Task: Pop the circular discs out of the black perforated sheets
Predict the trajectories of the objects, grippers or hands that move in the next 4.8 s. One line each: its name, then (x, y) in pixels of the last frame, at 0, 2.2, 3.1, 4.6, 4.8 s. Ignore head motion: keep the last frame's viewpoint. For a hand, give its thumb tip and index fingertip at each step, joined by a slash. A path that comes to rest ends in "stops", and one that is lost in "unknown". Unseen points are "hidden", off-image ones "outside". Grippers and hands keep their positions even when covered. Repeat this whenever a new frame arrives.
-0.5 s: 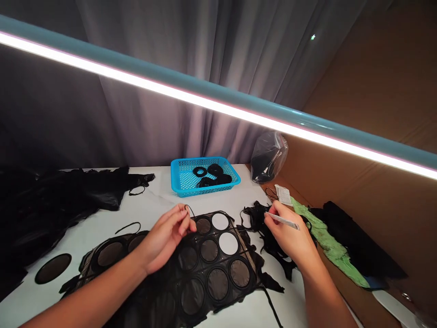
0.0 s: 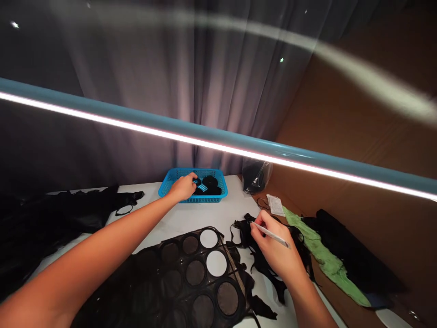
black perforated sheet: (171, 282) (143, 322) (148, 291) (147, 285) (139, 291)
white pen-shaped craft knife: (271, 235) (284, 310) (221, 236) (233, 234) (229, 248)
right hand: (254, 225)/(260, 232) (247, 260)/(247, 279) (217, 224)/(224, 223) (215, 239)/(220, 242) (212, 243)/(215, 248)

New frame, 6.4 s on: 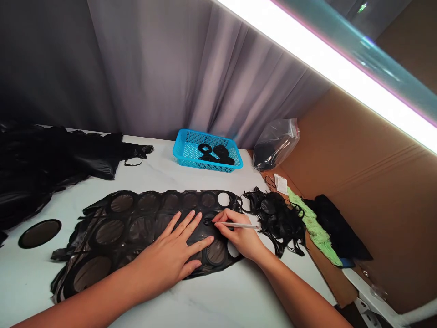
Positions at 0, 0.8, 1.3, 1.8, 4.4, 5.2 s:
black perforated sheet: (149, 235) (149, 235) (149, 235) (149, 235) (160, 287) (171, 242)
white pen-shaped craft knife: (238, 225) (237, 231) (239, 229) (240, 230) (328, 210) (275, 215)
left hand: (198, 261)/(214, 239) (197, 261)/(214, 239) (196, 261)/(214, 240) (197, 261)/(214, 239) outside (212, 277)/(229, 257)
right hand: (216, 225)/(222, 230) (215, 232)/(221, 236) (216, 231)/(223, 235) (216, 231)/(222, 236) (312, 180)/(302, 185) (249, 213)/(239, 221)

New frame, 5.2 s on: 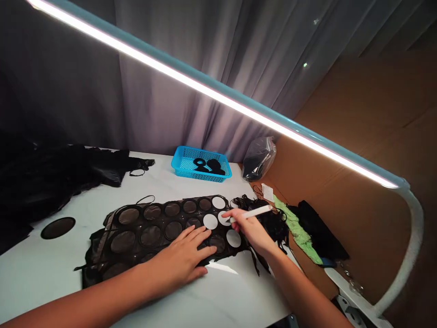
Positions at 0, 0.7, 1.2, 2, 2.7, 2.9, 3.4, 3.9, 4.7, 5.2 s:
white pen-shaped craft knife: (254, 212) (239, 240) (250, 212) (219, 197) (233, 184) (214, 194) (204, 200) (204, 201) (220, 209) (211, 222)
left hand: (201, 270)/(217, 252) (204, 284)/(221, 257) (203, 284)/(221, 259) (202, 234)/(207, 214) (200, 236)/(204, 215) (187, 241)/(192, 217) (183, 242)/(191, 219) (183, 242)/(190, 220) (182, 256)/(194, 233) (179, 266)/(194, 241)
right hand: (232, 210)/(226, 219) (223, 247)/(230, 250) (242, 213)/(242, 218) (208, 205)/(210, 207) (222, 186)/(223, 190) (204, 197)/(207, 201) (191, 210)/(193, 211) (191, 210)/(194, 211) (205, 210)/(208, 214) (196, 231)/(203, 234)

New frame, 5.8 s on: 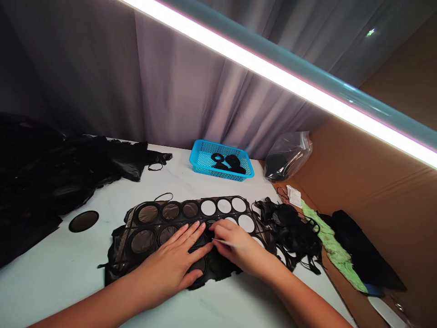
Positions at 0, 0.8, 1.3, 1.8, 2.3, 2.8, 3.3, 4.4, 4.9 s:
white pen-shaped craft knife: (225, 242) (250, 257) (246, 259) (299, 233) (282, 313) (281, 308) (270, 289) (281, 283) (288, 267)
left hand: (199, 270)/(215, 244) (199, 309)/(222, 278) (200, 309)/(224, 278) (196, 303)/(220, 278) (231, 285)/(242, 253) (229, 284)/(245, 253) (224, 292)/(247, 265) (227, 309)/(255, 294) outside
right hand: (214, 241)/(215, 246) (228, 264)/(233, 273) (226, 268)/(233, 276) (275, 224)/(272, 228) (262, 265)/(246, 253) (262, 280)/(262, 278) (258, 260)/(270, 271) (271, 251)/(277, 265) (250, 247)/(235, 252)

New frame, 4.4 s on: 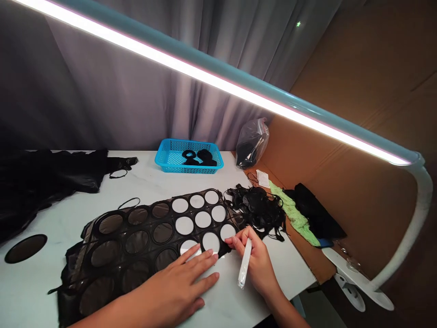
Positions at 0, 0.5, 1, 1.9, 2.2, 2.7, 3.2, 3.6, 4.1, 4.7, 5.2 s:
white pen-shaped craft knife: (244, 262) (244, 246) (189, 263) (206, 225) (183, 227) (180, 229) (179, 230) (177, 244) (177, 205) (171, 207) (180, 208)
left hand: (199, 301)/(223, 279) outside outside outside/(159, 296) (150, 297)/(161, 260) (147, 293)/(160, 255) (146, 292)/(159, 255) (147, 291)/(160, 255) (148, 272)/(156, 239) unknown
right hand: (234, 236)/(242, 246) (210, 237)/(200, 245) (164, 281)/(175, 283) (190, 226)/(190, 233) (165, 237)/(172, 240) (160, 247)/(171, 246) (160, 245)/(169, 245) (158, 252)/(162, 257) (162, 209)/(164, 212) (155, 220)/(164, 221) (171, 200)/(171, 206)

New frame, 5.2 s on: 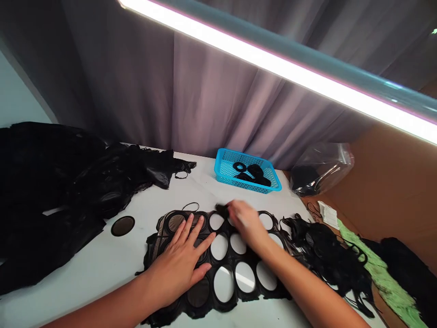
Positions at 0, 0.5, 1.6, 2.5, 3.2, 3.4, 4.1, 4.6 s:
white pen-shaped craft knife: (240, 220) (217, 217) (230, 200) (191, 223) (216, 195) (209, 218) (193, 256) (194, 256)
dark translucent disc: (176, 222) (176, 222) (176, 222) (176, 222) (193, 201) (199, 198) stops
left hand: (209, 263)/(217, 235) (191, 269)/(197, 236) (190, 271)/(197, 238) (167, 277)/(173, 241) (165, 277)/(173, 241) (162, 292)/(171, 250) outside/(168, 280) outside/(169, 278)
right hand: (232, 209)/(231, 215) (200, 223)/(201, 228) (218, 201)/(217, 206) (172, 234)/(179, 238) (201, 196)/(201, 201) (193, 215)/(193, 219) (168, 270)/(181, 275) (170, 270)/(181, 275)

